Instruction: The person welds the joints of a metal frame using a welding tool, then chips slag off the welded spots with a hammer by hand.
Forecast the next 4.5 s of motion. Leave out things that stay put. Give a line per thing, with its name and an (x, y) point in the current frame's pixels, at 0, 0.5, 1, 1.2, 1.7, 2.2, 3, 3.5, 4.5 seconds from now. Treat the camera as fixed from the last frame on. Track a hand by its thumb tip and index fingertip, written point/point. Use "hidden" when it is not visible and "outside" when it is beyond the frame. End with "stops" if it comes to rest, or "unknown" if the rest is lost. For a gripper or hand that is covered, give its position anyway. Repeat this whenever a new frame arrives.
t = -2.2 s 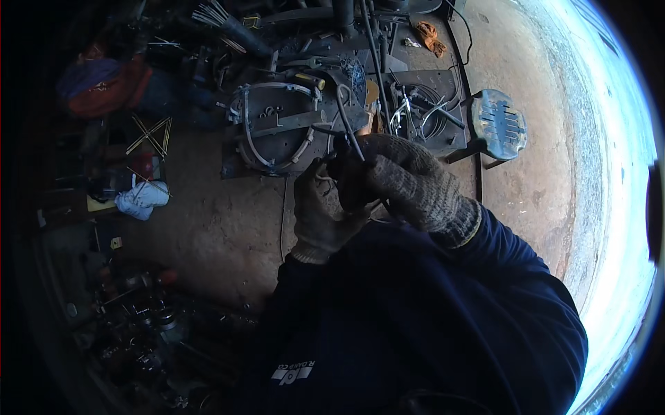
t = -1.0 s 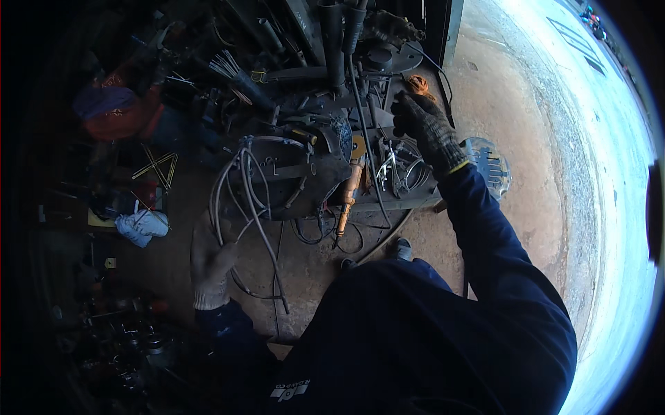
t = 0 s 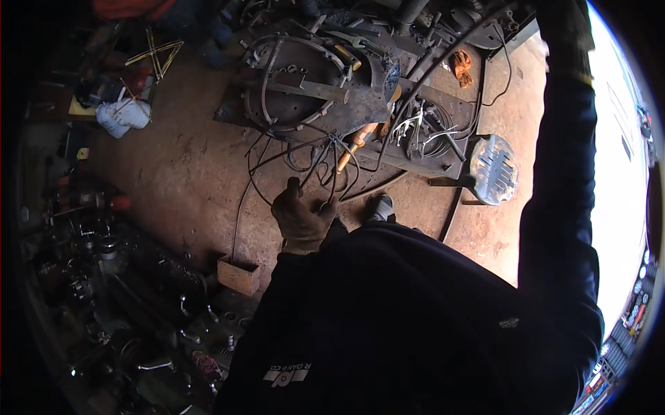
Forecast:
curved metal rod frame: (304, 171) (292, 167) (293, 167) (292, 167) (315, 182) (319, 179) (319, 171) (319, 172) (328, 176)
welding electrode holder: (509, 5) (478, 173) (440, 171) (436, 167) (440, 161) (439, 152) (425, 130) (427, 156) (394, 173)
left hand: (335, 196)/(293, 178) (324, 191)/(290, 171) (324, 191)/(289, 168) (320, 190)/(281, 170) (345, 200)/(304, 187) (349, 193)/(311, 179) (350, 192)/(311, 182) (352, 193)/(312, 179) (355, 195)/(316, 178)

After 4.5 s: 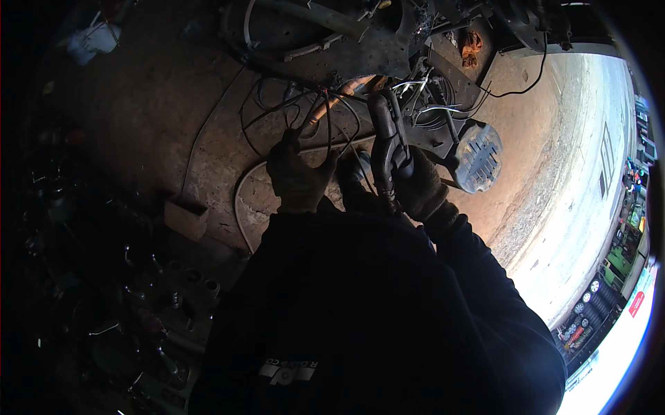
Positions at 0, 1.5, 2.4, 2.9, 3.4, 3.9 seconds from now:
welding electrode holder: (387, 140) (387, 140) (385, 154) (390, 136) (383, 137) (382, 136)
left hand: (334, 154)/(293, 128) (334, 153)/(294, 126) (338, 150)/(300, 126) (337, 150)/(296, 125) (333, 153)/(292, 128) (328, 148)/(311, 131)
right hand: (384, 179)/(388, 152) (390, 168)/(387, 147) (398, 159)/(388, 145) (407, 156)/(394, 148) (389, 165)/(389, 153) (393, 162)/(387, 154)

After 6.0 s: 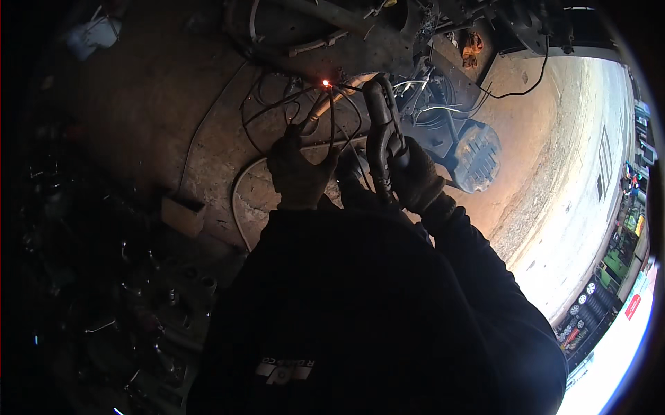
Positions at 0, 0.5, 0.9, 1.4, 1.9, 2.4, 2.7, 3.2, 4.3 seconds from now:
left hand: (336, 151)/(294, 124) (339, 148)/(296, 122) (341, 142)/(315, 122) (337, 149)/(301, 124) (337, 151)/(296, 125) (340, 148)/(304, 118) (343, 147)/(308, 120) (339, 148)/(299, 125) (340, 148)/(304, 121)
right hand: (390, 161)/(391, 148) (389, 157)/(388, 144) (388, 155)/(384, 144) (403, 145)/(389, 140) (390, 154)/(389, 139) (390, 147)/(392, 132) (387, 160)/(385, 140) (377, 165)/(380, 142) (381, 162)/(381, 143)

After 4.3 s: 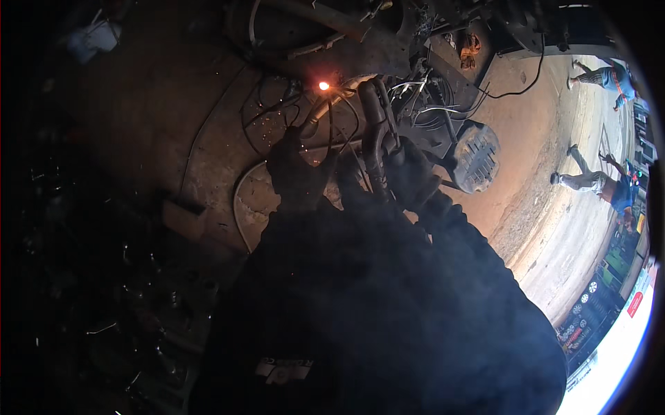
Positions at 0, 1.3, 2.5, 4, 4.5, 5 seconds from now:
curved metal rod frame: (306, 124) (332, 79) (337, 75) (331, 66) (323, 74) (327, 65)
welding electrode holder: (375, 128) (396, 89) (405, 77) (502, 30) hidden hidden
left hand: (337, 150)/(301, 123) (363, 101)/(336, 81) (363, 99)/(326, 71) (358, 99)/(325, 67) (349, 106)/(319, 84) (354, 99)/(316, 71)
right hand: (377, 162)/(377, 144) (402, 118)/(399, 99) (407, 104)/(405, 87) (500, 60)/(490, 49) unknown

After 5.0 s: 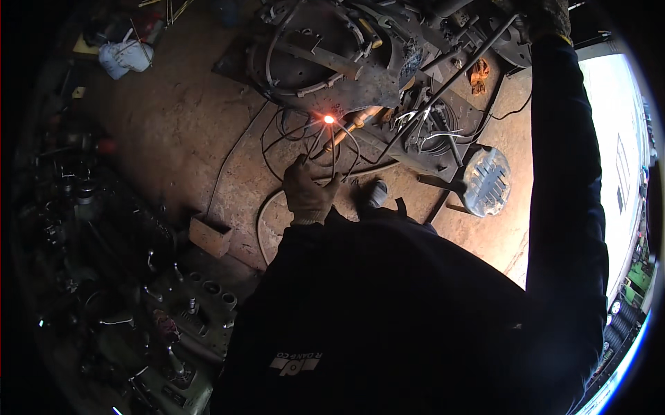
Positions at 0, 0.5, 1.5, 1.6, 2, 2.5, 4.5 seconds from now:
curved metal rod frame: (312, 145) (305, 153) (286, 154) (279, 157) (264, 172) (279, 160) (313, 145)
welding electrode holder: (532, 5) hidden hidden hidden hidden hidden outside
left hand: (339, 174)/(301, 154) (331, 184)/(287, 159) (311, 197)/(252, 169) (305, 200)/(246, 173) (290, 217)/(234, 179) (301, 196)/(258, 164) (342, 172)/(295, 150)

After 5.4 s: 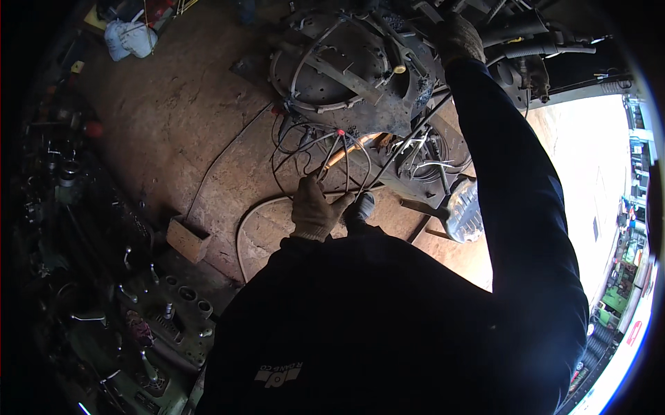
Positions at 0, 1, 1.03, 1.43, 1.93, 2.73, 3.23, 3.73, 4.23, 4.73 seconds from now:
curved metal rod frame: (322, 162) (327, 162) (329, 162) (332, 164) (335, 168) stops
chipping hammer: (431, 15) (369, 183) (368, 183) (353, 188) (356, 191) (384, 156) (368, 160) (374, 162) stops
left hand: (348, 198)/(314, 171) (327, 180)/(326, 171) (327, 179)/(327, 171) (327, 187)/(322, 173) (330, 191)/(301, 145) (325, 184)/(302, 144) (327, 189)/(301, 146) stops
right hand: (437, 21)/(445, 19) (376, 185)/(366, 167) (371, 187)/(361, 169) (347, 196)/(340, 185) (351, 203)/(341, 192) (383, 187)/(388, 161) (378, 180)/(376, 168) (380, 179)/(382, 170) (379, 179)/(378, 170) (380, 173)/(377, 167)

